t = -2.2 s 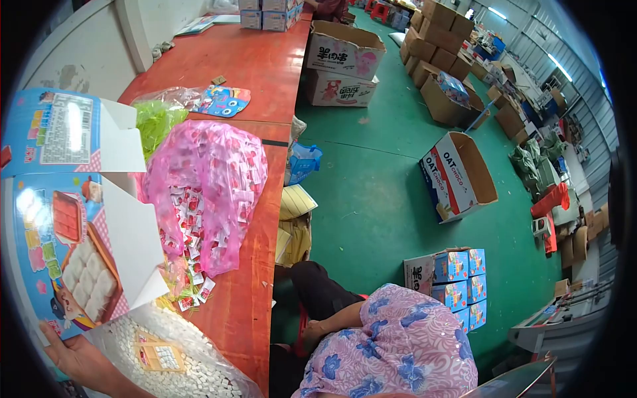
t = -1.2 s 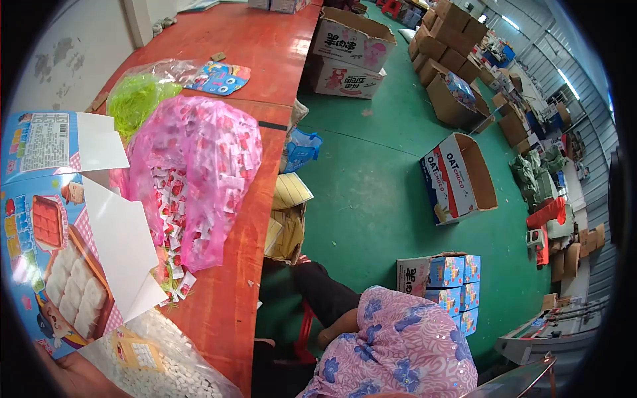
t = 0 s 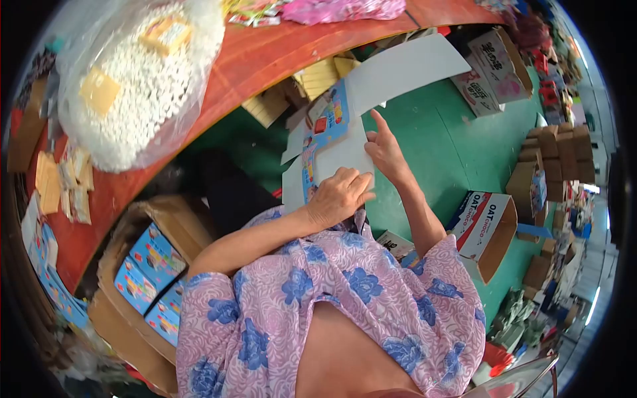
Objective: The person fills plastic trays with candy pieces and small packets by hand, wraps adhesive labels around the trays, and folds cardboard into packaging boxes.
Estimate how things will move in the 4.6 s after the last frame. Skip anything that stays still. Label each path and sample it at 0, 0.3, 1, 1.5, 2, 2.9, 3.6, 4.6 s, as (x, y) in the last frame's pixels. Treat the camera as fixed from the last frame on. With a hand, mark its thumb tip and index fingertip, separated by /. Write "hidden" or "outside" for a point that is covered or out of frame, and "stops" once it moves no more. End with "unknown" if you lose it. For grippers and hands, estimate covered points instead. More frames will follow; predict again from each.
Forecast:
blue printed cardboard packaging box: (343, 117) (318, 131) (323, 111) (343, 116) (339, 140) (302, 160) (373, 140) (359, 118)
left hand: (368, 195)/(368, 177) (318, 171)/(316, 149) (325, 134)/(338, 112) (332, 130)/(344, 114) (325, 144)/(329, 138) (241, 148)/(245, 142) (263, 130)/(266, 114) (331, 63)/(332, 59)
right hand: (370, 147)/(371, 114) (354, 140)/(345, 110) (357, 141)/(343, 120) (372, 147)/(364, 129) (364, 149)/(353, 141) (343, 168)/(350, 163) (430, 97)/(413, 100) (482, 156)/(463, 151)

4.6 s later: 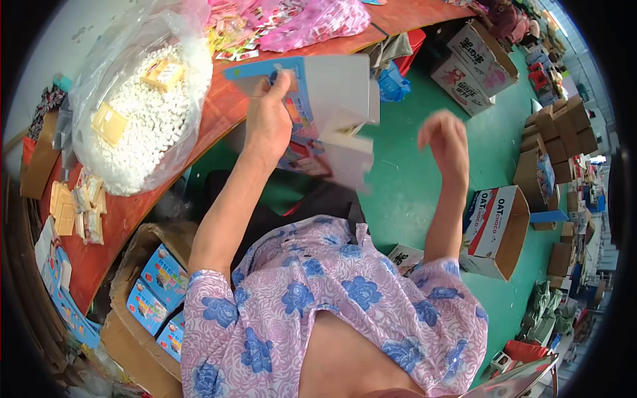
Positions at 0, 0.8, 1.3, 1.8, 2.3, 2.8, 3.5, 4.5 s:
blue printed cardboard packaging box: (317, 114) (273, 160) (244, 187) (250, 191) (254, 195) (254, 194) (245, 193) (249, 191)
left hand: (283, 73)/(286, 71) (213, 185)/(223, 172) (194, 207)/(202, 193) (202, 206)/(208, 192) (214, 207)/(214, 203) (228, 221)/(221, 215) (227, 217)/(212, 209) (225, 204)/(202, 181)
right hand: (443, 125)/(426, 126) (329, 143)/(339, 122) (299, 156)/(304, 137) (318, 162)/(309, 162) (296, 174)/(300, 177) (275, 171)/(282, 171) (273, 167)/(284, 134) (280, 170)/(253, 148)

